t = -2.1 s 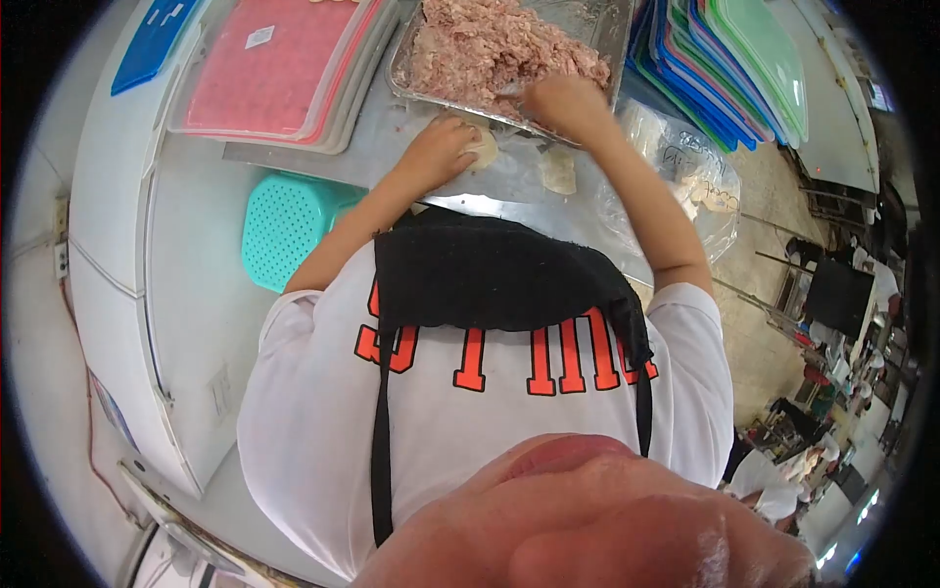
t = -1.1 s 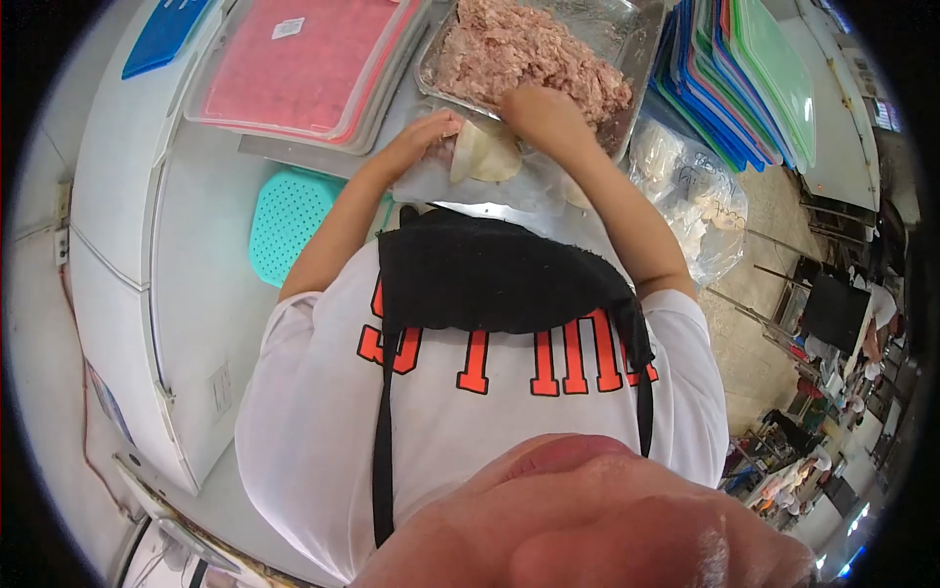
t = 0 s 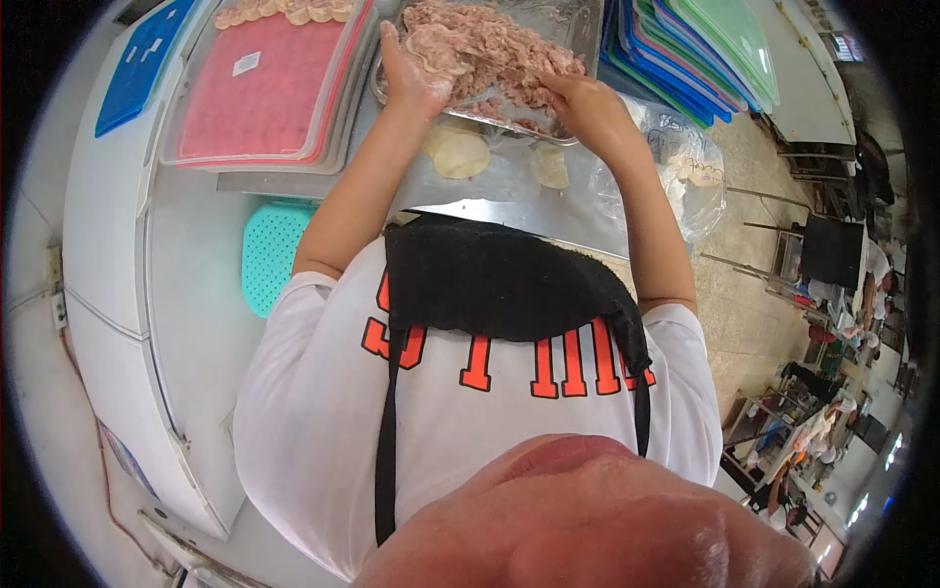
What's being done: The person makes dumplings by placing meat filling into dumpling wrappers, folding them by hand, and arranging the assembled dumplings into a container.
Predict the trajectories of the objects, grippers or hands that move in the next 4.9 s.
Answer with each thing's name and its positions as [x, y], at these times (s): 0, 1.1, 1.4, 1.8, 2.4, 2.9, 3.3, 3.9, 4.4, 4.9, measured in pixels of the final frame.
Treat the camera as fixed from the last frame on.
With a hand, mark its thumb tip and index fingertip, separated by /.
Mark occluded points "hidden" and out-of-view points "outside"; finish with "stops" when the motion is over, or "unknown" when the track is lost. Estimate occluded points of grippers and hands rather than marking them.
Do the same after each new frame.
wooden filling spatula: [507, 68] [532, 76] [517, 61] [562, 58] [489, 22] [494, 61] [505, 79] [529, 90] [483, 71] [445, 83]
round dumpling wrapper: [436, 56] [496, 65] [460, 52] [482, 54] [395, 34] [257, 36] [273, 16] hidden hidden hidden
round dumpling wrapper: [458, 151] [458, 151] [458, 151] [458, 151] [458, 151] [458, 151] [458, 151] [458, 151] [456, 144] [403, 127]
left hand: [384, 17]/[440, 13] [515, 72]/[513, 43] [490, 65]/[470, 42] [508, 77]/[489, 26] [421, 54]/outside [262, 47]/[255, 18] [275, 24]/outside [456, 151]/[463, 137] [443, 142]/[443, 140] [383, 112]/[402, 102]
right hand: [548, 91]/[544, 74] [573, 88]/[556, 74] [564, 84]/[552, 61] [600, 85]/[591, 71] [544, 48]/[537, 33] [515, 87]/[516, 74] [529, 108]/[536, 89] [560, 96]/[569, 98] [489, 65]/[499, 68] [458, 88]/[474, 94]

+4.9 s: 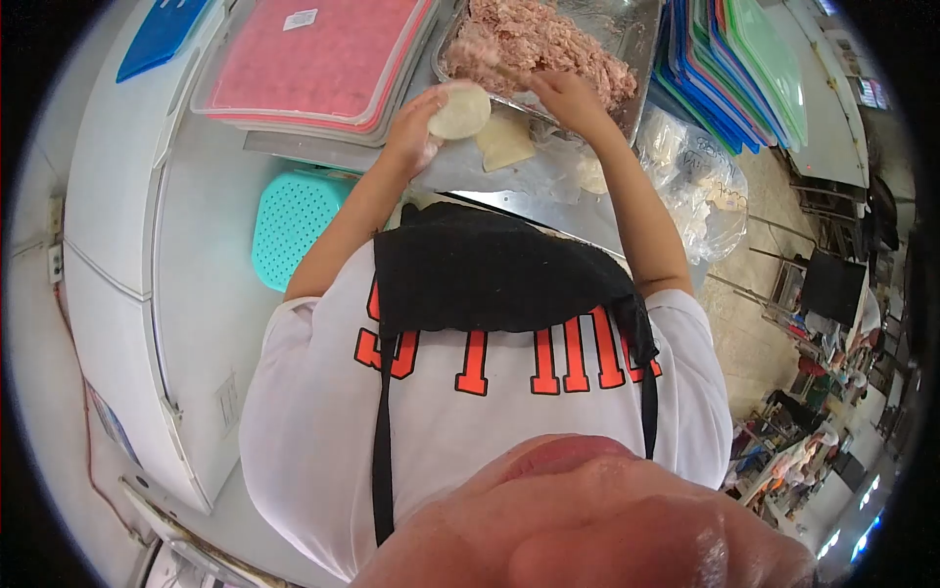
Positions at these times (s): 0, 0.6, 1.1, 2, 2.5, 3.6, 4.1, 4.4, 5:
wooden filling spatula: [511, 73] [552, 70] [616, 59] [613, 88] [622, 74] [496, 20] [557, 62] [577, 68] [586, 36]
round dumpling wrapper: [460, 110] [496, 42] [529, 26] [540, 47] [553, 45] [442, 4] outside outside hidden
left hand: [447, 91]/[466, 85] [451, 6]/[508, 14] outside/[541, 5] [578, 70]/[554, 27] [600, 75]/[578, 43] [456, 35]/outside outside outside [497, 35]/outside
right hand: [525, 81]/[536, 90] [589, 99]/[591, 81] [642, 95]/[635, 77] [640, 99]/[637, 89] [655, 100]/[652, 81] [549, 53]/[542, 26] [568, 88]/[568, 74] [593, 105]/[590, 93] [609, 84]/[606, 60]

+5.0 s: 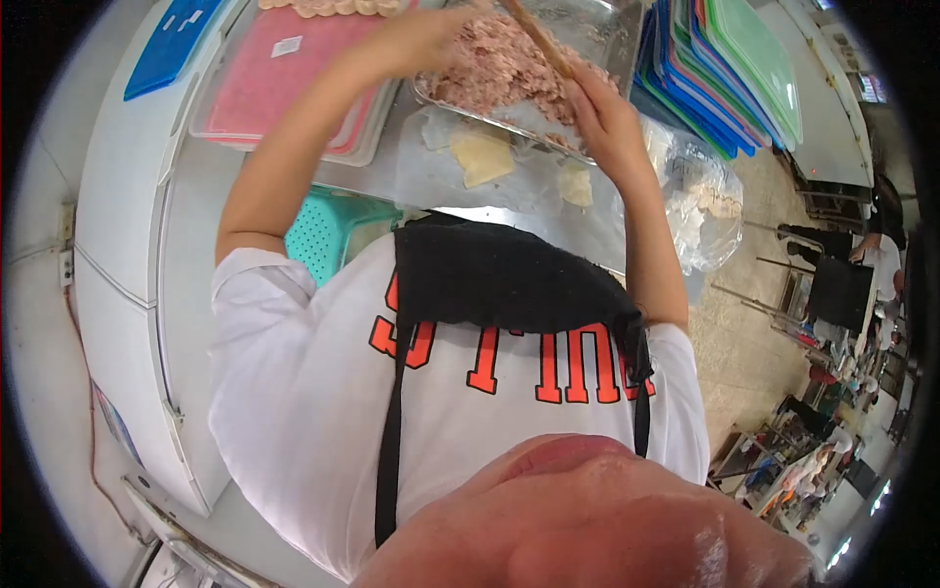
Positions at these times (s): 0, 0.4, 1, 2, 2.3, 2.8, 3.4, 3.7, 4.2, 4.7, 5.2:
wooden filling spatula: [543, 44] [589, 126] [531, 109] [506, 87] [498, 80] [553, 78] [514, 110] [505, 64] [519, 56] [485, 108] [554, 84]
round dumpling wrapper: [482, 156] [482, 156] [464, 142] [425, 146] [437, 111] [481, 73] [422, 48] [437, 63] [441, 45] [417, 38] [514, 64]
left hand: [460, 52]/[474, 11] [530, 125]/[526, 110] [458, 124]/[466, 123] [420, 131]/[434, 121] [420, 87]/[439, 80] [430, 34]/[483, 33] [390, 35]/[413, 19] [398, 38]/[435, 28] [427, 12]/[455, 7] [433, 35]/outside [545, 89]/[536, 46]
right hand: [569, 91]/[567, 67] [619, 121]/[621, 125] [560, 112]/[566, 116] [490, 106]/[498, 109] [519, 87]/[516, 77] [591, 105]/[591, 86] [537, 109]/[553, 112] [548, 84]/[546, 85] [563, 81]/[558, 67] [514, 106]/[529, 109] [602, 117]/[597, 101]

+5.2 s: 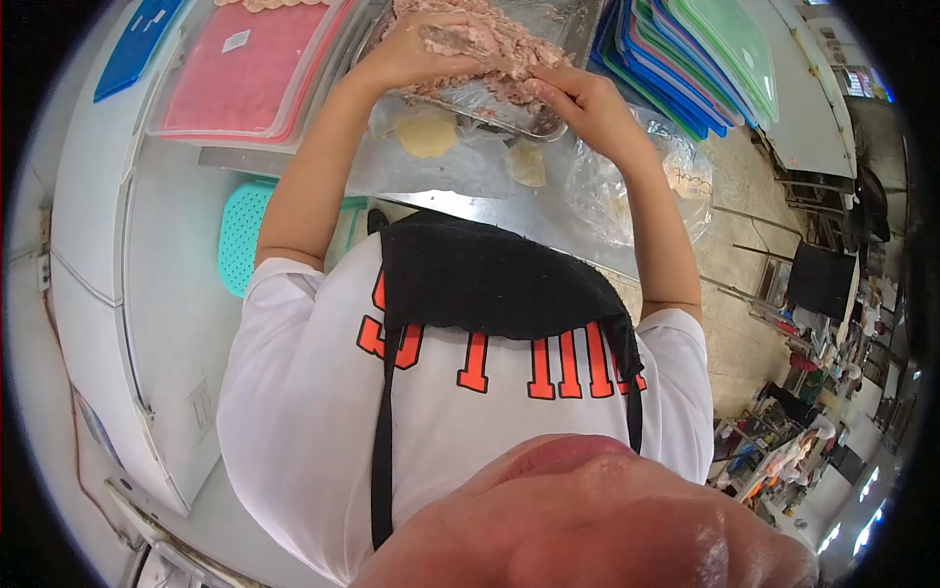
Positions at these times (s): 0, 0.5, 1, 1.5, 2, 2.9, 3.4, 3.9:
wooden filling spatula: [485, 56] [532, 57] [563, 57] [508, 62] [440, 31] [492, 52] [524, 97] [518, 115]
round dumpling wrapper: [448, 40] [474, 43] [476, 45] [465, 48] [347, 24] hidden hidden hidden
left hand: [475, 62]/[468, 20] [489, 51]/[469, 31] [512, 69]/[510, 15] [492, 74]/[482, 35] [370, 42]/[371, 11] [247, 5]/outside [408, 108]/[423, 89] [424, 135]/[423, 128]
right hand: [538, 86]/[535, 71] [571, 84]/[569, 65] [607, 83]/[601, 73] [564, 86]/[559, 66] [495, 54]/[495, 35] [504, 98]/[509, 83] [549, 105]/[554, 107] [553, 116]/[565, 117]

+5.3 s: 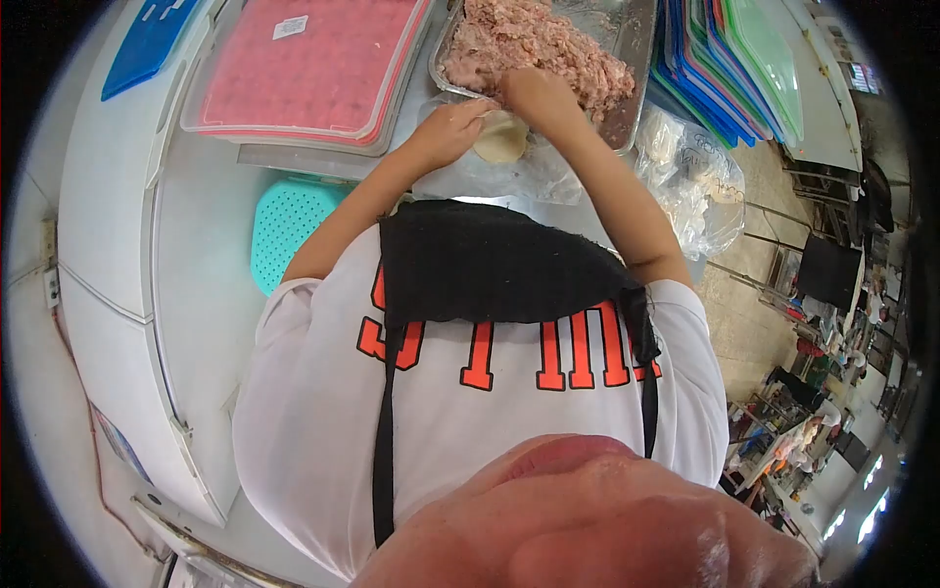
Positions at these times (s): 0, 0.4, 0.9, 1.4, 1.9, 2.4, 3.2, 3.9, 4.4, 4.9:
wooden filling spatula: hidden [539, 74] [558, 98] [557, 97] [593, 87] [611, 75] [679, 77] [621, 68] [640, 84] [622, 64]
round dumpling wrapper: [499, 135] [496, 107] [471, 98] [521, 65] [529, 47] [541, 50] [595, 42] [543, 48] [575, 62] [535, 38]
round dumpling wrapper: hidden [513, 117] [532, 110] [540, 115] stops
left hand: [485, 115]/[488, 104] [498, 96]/[511, 87] [459, 78]/[472, 70] [481, 25]/[529, 36] [500, 7]/[534, 15] [519, 1]/[551, 17] [628, 73]/[622, 34] [575, 72]/[554, 44] [616, 96]/[603, 44] [569, 74]/[558, 16]
right hand: [505, 85]/[516, 85] [550, 86]/[546, 90] [550, 115]/[563, 117] [581, 121]/[578, 111] [609, 105]/[610, 98] [641, 105]/[639, 87] [710, 108]/[688, 94] [654, 102]/[650, 82] [674, 111]/[660, 94] [658, 94]/[650, 74]

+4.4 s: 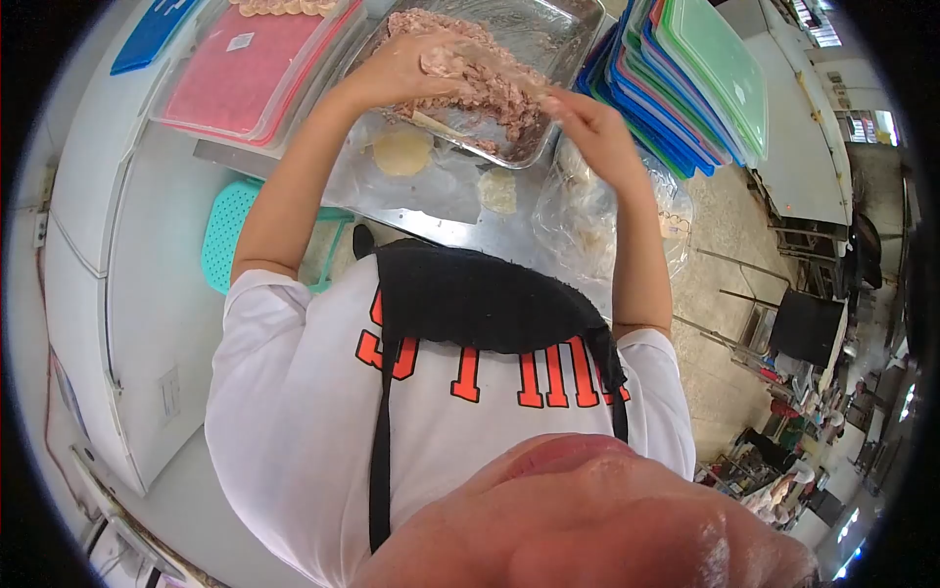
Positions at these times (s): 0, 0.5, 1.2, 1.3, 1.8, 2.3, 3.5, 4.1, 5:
wooden filling spatula: [511, 76] [466, 50] [438, 77] [457, 88] [467, 102] [499, 108] [516, 109] [425, 115] [449, 72]
round dumpling wrapper: [441, 62] [393, 42] [224, 18] [222, 14] hidden hidden hidden hidden hidden
round dumpling wrapper: [436, 126] [436, 126] [436, 126] [436, 126] [436, 126] [436, 126] [428, 64] [359, 124] [408, 52]
left hand: [465, 86]/[466, 39] [410, 69]/[416, 18] [227, 25]/[226, 2] [224, 19]/outside [242, 2]/outside outside [424, 55]/[429, 50] [355, 107]/[362, 100] [357, 18]/[418, 23]
right hand: [550, 101]/[542, 88] [503, 74]/[504, 57] [441, 94]/[455, 80] [454, 106]/[467, 96] [469, 121]/[480, 113] [536, 137]/[534, 125] [535, 109]/[543, 117] [446, 118]/[459, 125] [476, 94]/[483, 84]

